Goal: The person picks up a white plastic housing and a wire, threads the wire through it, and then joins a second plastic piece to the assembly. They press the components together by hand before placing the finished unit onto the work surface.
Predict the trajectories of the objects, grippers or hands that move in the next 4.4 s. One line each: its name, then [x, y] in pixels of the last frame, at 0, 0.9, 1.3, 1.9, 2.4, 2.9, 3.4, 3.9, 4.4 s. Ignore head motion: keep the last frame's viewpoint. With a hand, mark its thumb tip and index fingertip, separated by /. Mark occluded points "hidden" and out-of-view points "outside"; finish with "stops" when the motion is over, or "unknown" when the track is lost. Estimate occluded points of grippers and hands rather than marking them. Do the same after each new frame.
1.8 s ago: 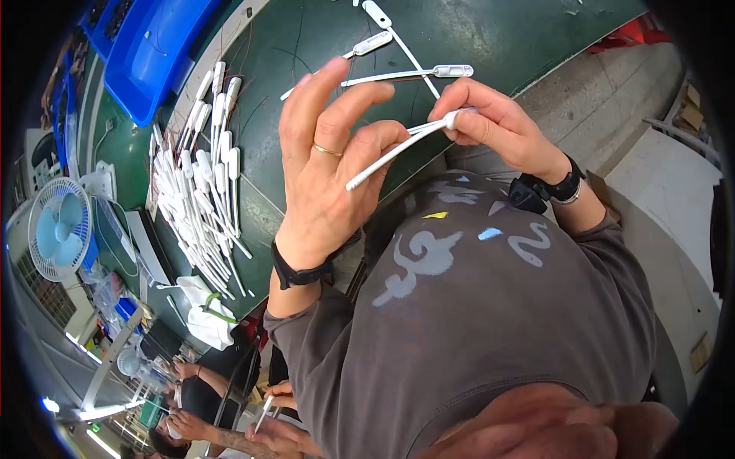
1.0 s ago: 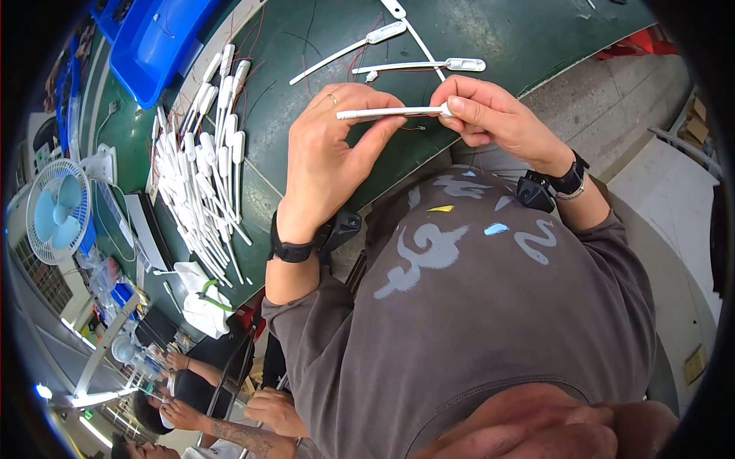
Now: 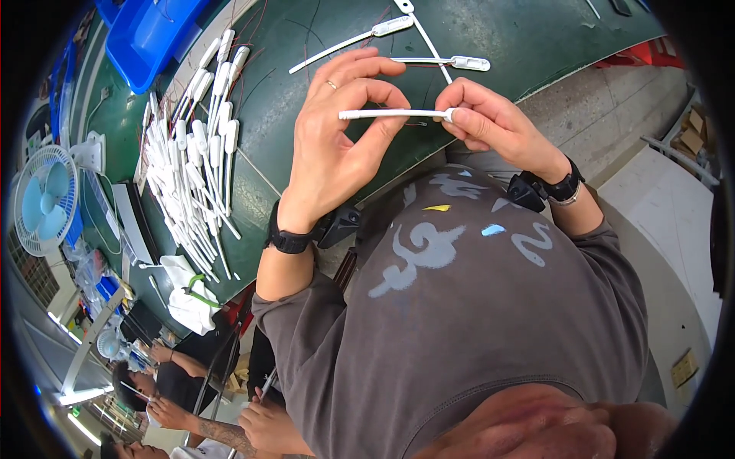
white two-piece plastic housing with red wire: [404, 114] [404, 111] [413, 111] [415, 97] [423, 85] [416, 90] [402, 79] [378, 73] [376, 72]
left hand: [398, 113]/[393, 101] [396, 117]/[390, 107] [385, 120]/[384, 110] [369, 102]/[362, 94] [375, 100]/[370, 71] [370, 98]/[368, 69] [412, 96]/[407, 64] [406, 91]/[403, 71] [407, 89]/[403, 74]
right hand: [457, 116]/[444, 121] [451, 110]/[443, 126] [456, 108]/[449, 113] [467, 101]/[462, 102] [471, 93]/[466, 90] [463, 94]/[462, 117] [447, 89]/[444, 108] [428, 84]/[422, 103] [425, 84]/[420, 101]

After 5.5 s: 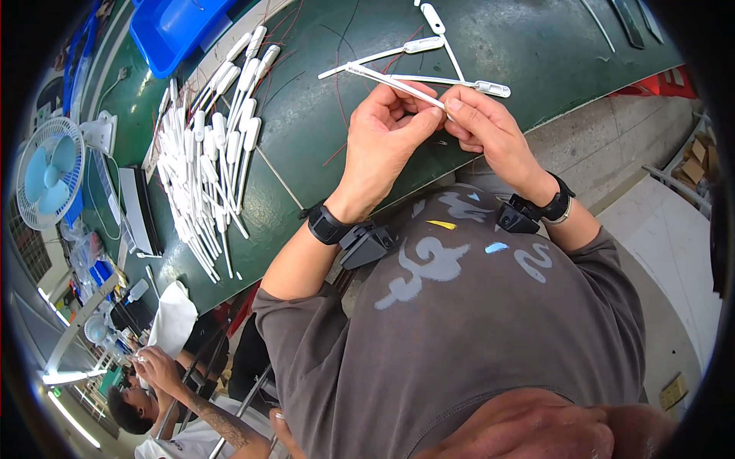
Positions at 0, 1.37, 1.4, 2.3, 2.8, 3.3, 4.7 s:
white two-piece plastic housing with red wire: [407, 88] [407, 89] [406, 89] [413, 95] [423, 93] [439, 94] [454, 102]
left hand: [437, 112]/[431, 94] [439, 111]/[433, 100] [437, 111]/[432, 100] [390, 92]/[398, 80] [372, 84]/[380, 64] [387, 91]/[388, 76] [411, 115]/[407, 106]
right hand: [452, 103]/[443, 120] [453, 101]/[440, 119] [452, 102]/[440, 120] [452, 108]/[451, 130] [459, 108]/[449, 101] [478, 106]/[471, 94] [480, 104]/[475, 91]

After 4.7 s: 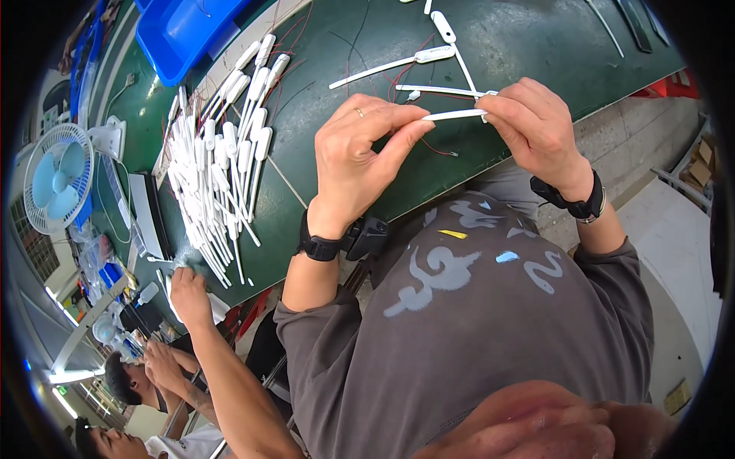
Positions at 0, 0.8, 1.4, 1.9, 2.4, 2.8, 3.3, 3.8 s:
white two-piece plastic housing with red wire: [465, 114] [454, 120] [451, 122] [447, 123] [473, 156] [461, 159] [451, 104] [434, 116]
left hand: [422, 128]/[418, 118] [428, 132]/[420, 111] [428, 137]/[422, 119] [433, 134]/[427, 122] [418, 111]/[404, 129] [404, 96]/[405, 114] [452, 130]/[470, 126] [440, 141]/[451, 142]
right hand: [491, 115]/[486, 102] [474, 123]/[472, 112] [469, 126]/[465, 115] [455, 131]/[456, 124] [438, 129]/[438, 147] [426, 111]/[420, 136] [451, 47]/[427, 60] [420, 67]/[404, 83]

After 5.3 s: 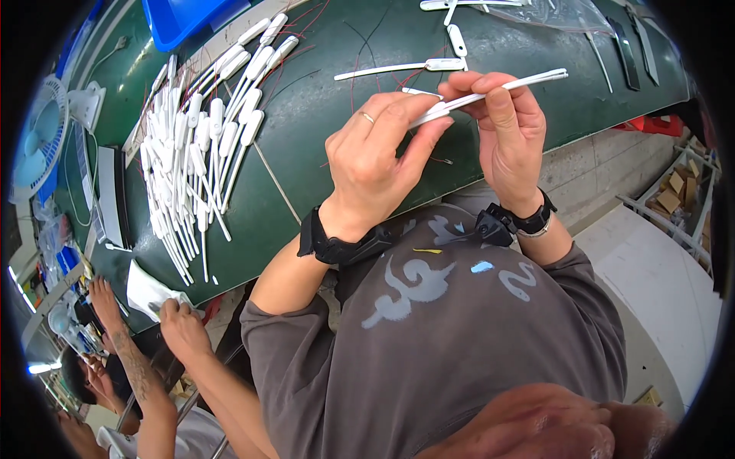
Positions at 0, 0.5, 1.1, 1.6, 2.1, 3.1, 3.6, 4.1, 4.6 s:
white two-piece plastic housing with red wire: [477, 96] [497, 120] [513, 139] [445, 69] [406, 85] [402, 102] [401, 106] [405, 101] [414, 94]
left hand: [438, 121]/[431, 104] [447, 143]/[441, 127] [462, 158]/[457, 138] [432, 122]/[429, 98] [425, 118]/[431, 111] [428, 123]/[434, 115] [427, 124]/[432, 119] [426, 124]/[428, 114] [435, 119]/[444, 101]
right hand: [502, 93]/[473, 85] [469, 135]/[461, 122] [465, 155]/[469, 132] [457, 108]/[419, 103] [453, 109]/[427, 139] [451, 116]/[427, 130] [450, 119]/[432, 139] [446, 120]/[422, 135] [451, 110]/[442, 140]

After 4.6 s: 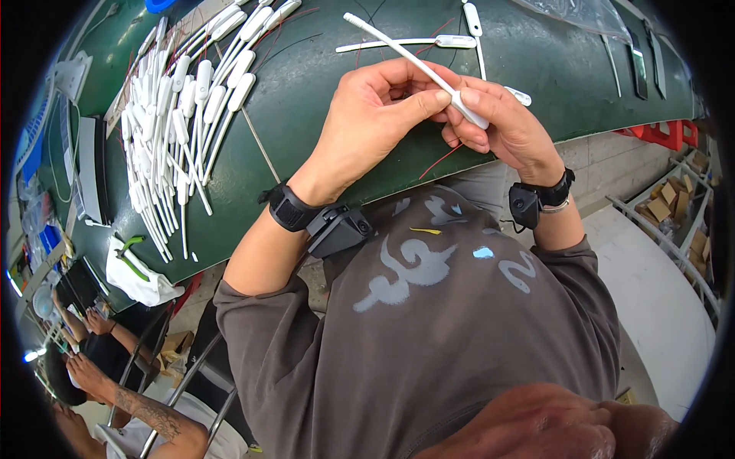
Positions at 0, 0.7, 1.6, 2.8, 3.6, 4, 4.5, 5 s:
white two-piece plastic housing with red wire: [423, 68] [491, 54] [489, 51] [514, 72] [520, 93] [482, 89] [500, 75] [469, 54]
left hand: [445, 96]/[454, 79] [440, 83]/[429, 67] [448, 101]/[437, 89] [445, 99]/[437, 88] [440, 113]/[436, 102] [447, 120]/[445, 88] [474, 103]/[449, 109] [457, 90]/[436, 90]
right hand: [461, 88]/[447, 120] [476, 70]/[448, 62] [465, 80]/[441, 68] [473, 87]/[455, 66] [606, 96]/[556, 51] [537, 76]/[479, 58] [538, 72]/[510, 48] [492, 44]/[466, 26]

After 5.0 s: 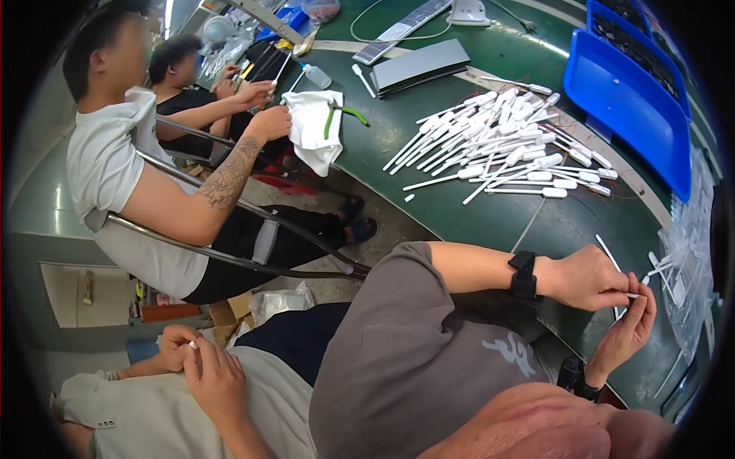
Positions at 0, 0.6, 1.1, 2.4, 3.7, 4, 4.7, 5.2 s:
white two-piece plastic housing with red wire: [632, 296] [497, 154] [398, 96] hidden hidden hidden hidden hidden
white plastic housing half with long stem: [611, 257] [611, 257] [611, 257] [620, 278] [601, 251] [601, 250] [606, 251] [609, 257]
left hand: [618, 304]/[611, 296] [571, 197]/[574, 184] [397, 102]/[386, 103] [630, 272]/[636, 268] [632, 241]/[626, 244] [632, 242]/[626, 245] [632, 235]/[629, 239] [630, 227]/[628, 233]
right hand: [641, 301]/[640, 284] [628, 313]/[631, 291] [613, 318]/[623, 304] [633, 311]/[642, 301] [636, 290]/[633, 285] [623, 296]/[625, 289] [619, 294]/[624, 288] [582, 304]/[586, 300]

